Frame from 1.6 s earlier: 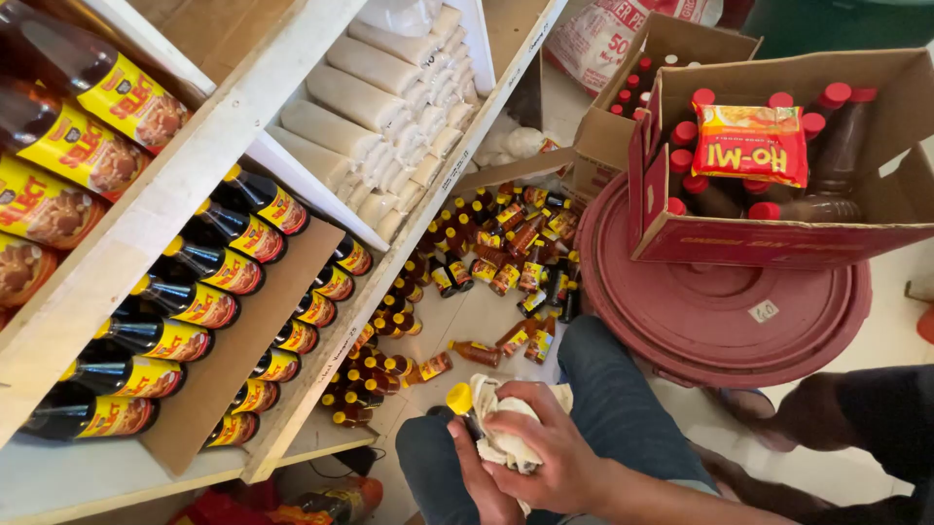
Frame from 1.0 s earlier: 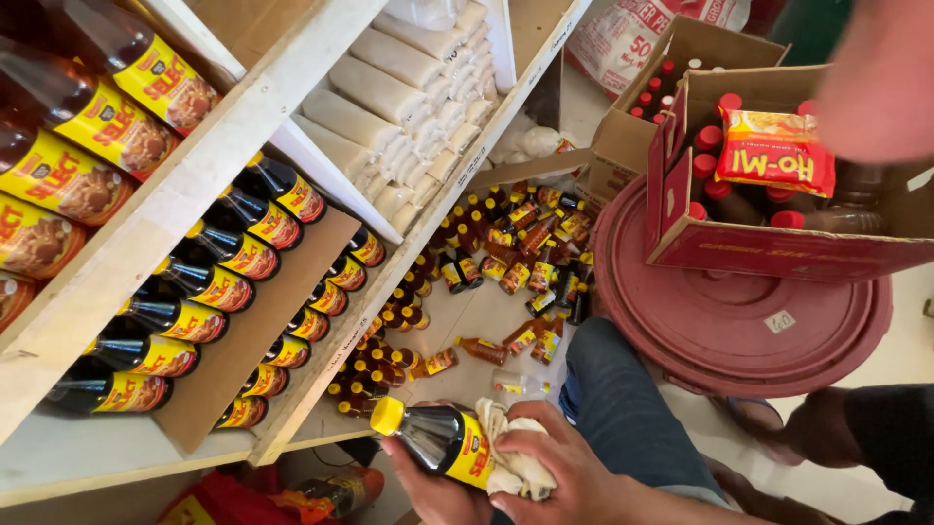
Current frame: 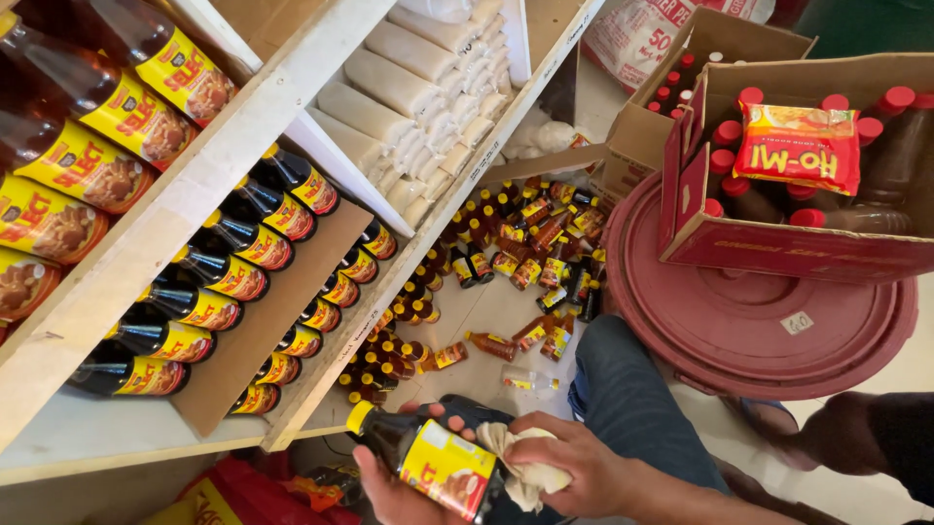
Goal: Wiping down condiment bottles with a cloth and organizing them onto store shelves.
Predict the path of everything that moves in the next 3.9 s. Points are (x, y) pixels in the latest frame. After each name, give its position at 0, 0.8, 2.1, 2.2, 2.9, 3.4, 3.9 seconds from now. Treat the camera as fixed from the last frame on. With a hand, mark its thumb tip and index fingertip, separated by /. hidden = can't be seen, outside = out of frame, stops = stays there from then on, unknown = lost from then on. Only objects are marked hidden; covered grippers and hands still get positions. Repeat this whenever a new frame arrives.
cream wiping cloth: (528, 462) (508, 488) (543, 492) (549, 481) (534, 481) (511, 446) (543, 403)
dark sauce bottle with yellow cap: (430, 459) (421, 456) (459, 455) (464, 454) (482, 433) (509, 430) (559, 501)
left hand: (361, 451)/(412, 406) (367, 454)/(400, 417) (404, 445)/(431, 416) (410, 445)/(437, 416) (451, 429)/(479, 402) (464, 464)/(503, 405) (483, 479)/(514, 400)
right hand: (537, 486)/(510, 457) (493, 517)/(491, 476) (536, 517)/(526, 494) (531, 505)/(530, 488) (532, 518)/(519, 477) (498, 469)/(500, 396) (532, 432)/(544, 348)

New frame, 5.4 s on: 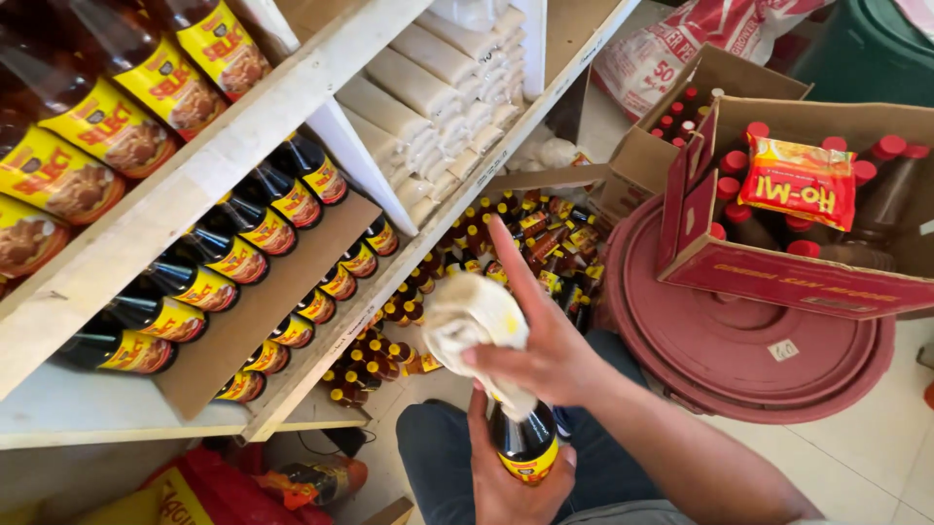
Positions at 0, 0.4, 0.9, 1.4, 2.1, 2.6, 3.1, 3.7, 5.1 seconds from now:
cream wiping cloth: (476, 330) (435, 288) (483, 418) (522, 393) (525, 442) (513, 460) (511, 432) (532, 470) (521, 462)
dark sauce bottle with yellow cap: (524, 435) (506, 438) (507, 480) (533, 468) (454, 417) (482, 403) (480, 405) (472, 420) (466, 406)
left hand: (562, 456)/(482, 386) (549, 459)/(473, 392) (550, 461)/(479, 435) (567, 492)/(506, 433) (427, 430)/(461, 407) (468, 429)/(509, 409) (463, 420)/(471, 396) (438, 432)/(464, 405) (440, 430)/(453, 390)
right hand: (474, 364)/(493, 223) (434, 324)/(415, 243) (485, 445)/(479, 407) (533, 407)/(504, 369) (511, 473)/(515, 434) (507, 501)/(495, 444) (502, 468)/(492, 390) (533, 501)/(518, 444) (517, 497)/(516, 433)

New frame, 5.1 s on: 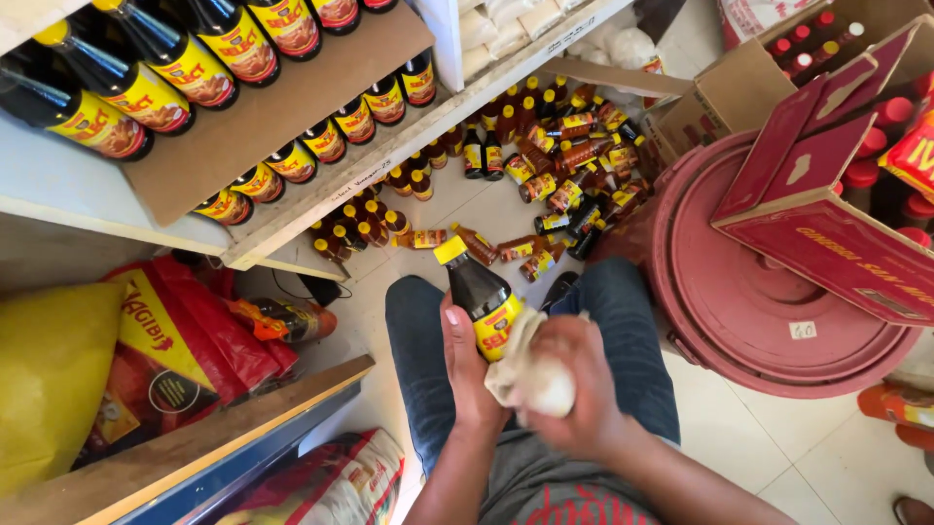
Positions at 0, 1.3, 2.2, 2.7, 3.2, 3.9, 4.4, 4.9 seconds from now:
cream wiping cloth: (531, 373) (528, 339) (566, 332) (552, 313) (546, 314) (396, 304) (303, 229) (189, 162)
dark sauce bottle with yellow cap: (483, 302) (479, 314) (503, 324) (475, 326) (517, 359) (341, 298) (224, 234) (122, 178)
left hand: (451, 317)/(471, 281) (470, 317)/(473, 286) (529, 320)/(474, 278) (523, 325)/(462, 291) (548, 371)/(485, 300) (382, 335)/(323, 287) (264, 262)/(200, 251) (184, 204)/(98, 206)
right hand: (515, 404)/(536, 345) (523, 349)/(524, 303) (579, 321)/(548, 305) (554, 305)/(539, 282) (532, 330)/(540, 288) (375, 342)/(366, 283) (289, 252)/(275, 207) (172, 190)/(150, 145)

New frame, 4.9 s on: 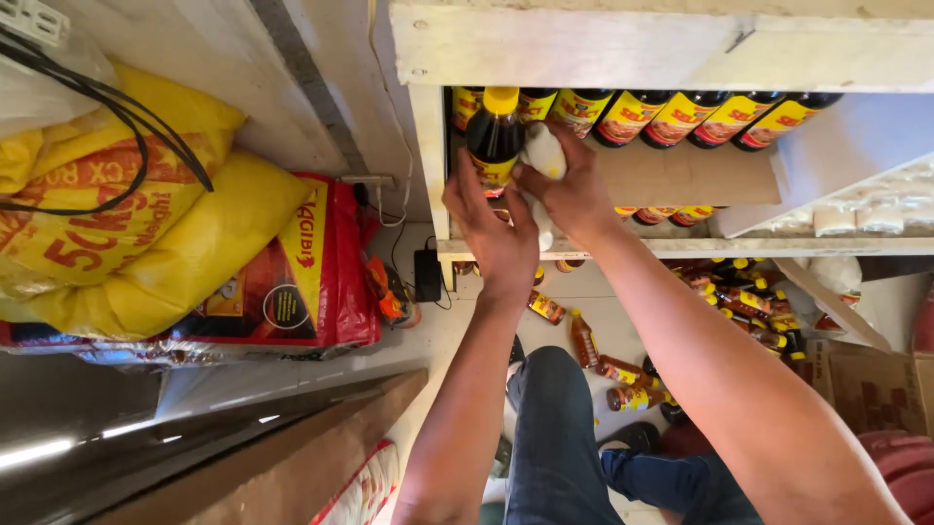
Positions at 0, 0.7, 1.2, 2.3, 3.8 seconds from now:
cream wiping cloth: (543, 160) (512, 127) (512, 126) (673, 314) (801, 435)
dark sauce bottle with yellow cap: (493, 141) (460, 111) (468, 114) (482, 114) (482, 114)
left hand: (513, 190)/(465, 154) (507, 213)/(461, 164) (504, 209)/(464, 153) (574, 324)/(577, 299) (705, 425)/(696, 393)
right hand: (510, 172)/(526, 128) (474, 152)/(509, 94) (474, 146)/(506, 91) (643, 319)/(672, 279) (797, 430)/(797, 428)

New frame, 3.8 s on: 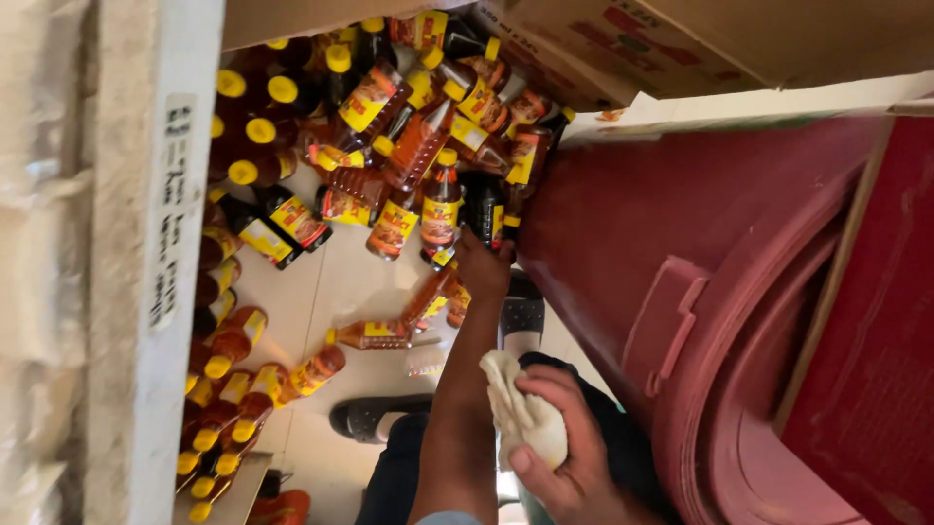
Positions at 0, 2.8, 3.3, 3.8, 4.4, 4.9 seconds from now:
dark sauce bottle with yellow cap: (486, 213) hidden hidden outside hidden hidden

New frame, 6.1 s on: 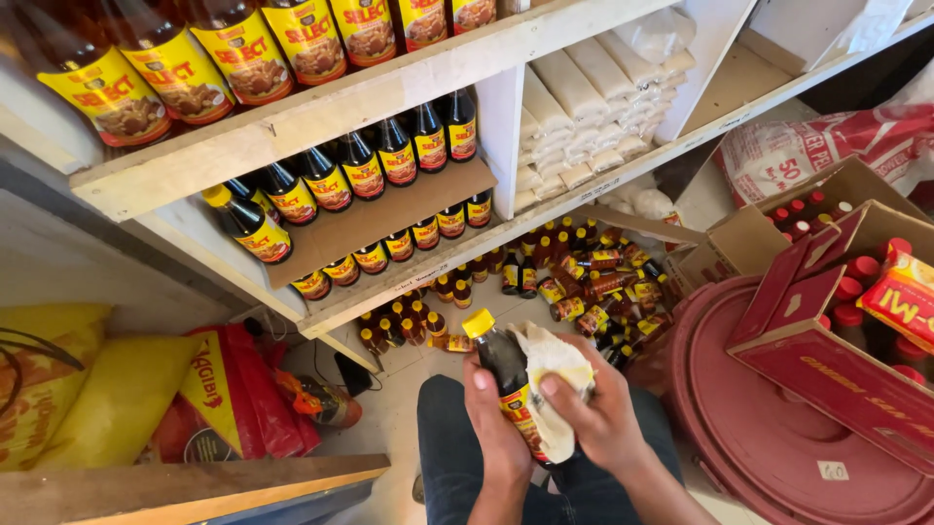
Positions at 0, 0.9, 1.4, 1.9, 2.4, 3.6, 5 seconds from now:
cream wiping cloth: (555, 382) (573, 375) (564, 358) (551, 375) (531, 391) (526, 412) (558, 432)
dark sauce bottle with yellow cap: (511, 384) (531, 373) (539, 391) (512, 377) (491, 354) (481, 348) (484, 378)
left hand: (475, 376)/(504, 351) (492, 366)/(511, 342) (498, 367)/(518, 351) (491, 364)/(508, 350) (458, 358)/(490, 334) (470, 353)/(479, 334) (438, 347)/(461, 333)
right hand: (543, 395)/(542, 347) (563, 378)/(557, 337) (547, 369)/(537, 342) (539, 391)/(533, 343) (528, 418)/(533, 364) (525, 441)/(528, 394) (553, 445)/(570, 408)

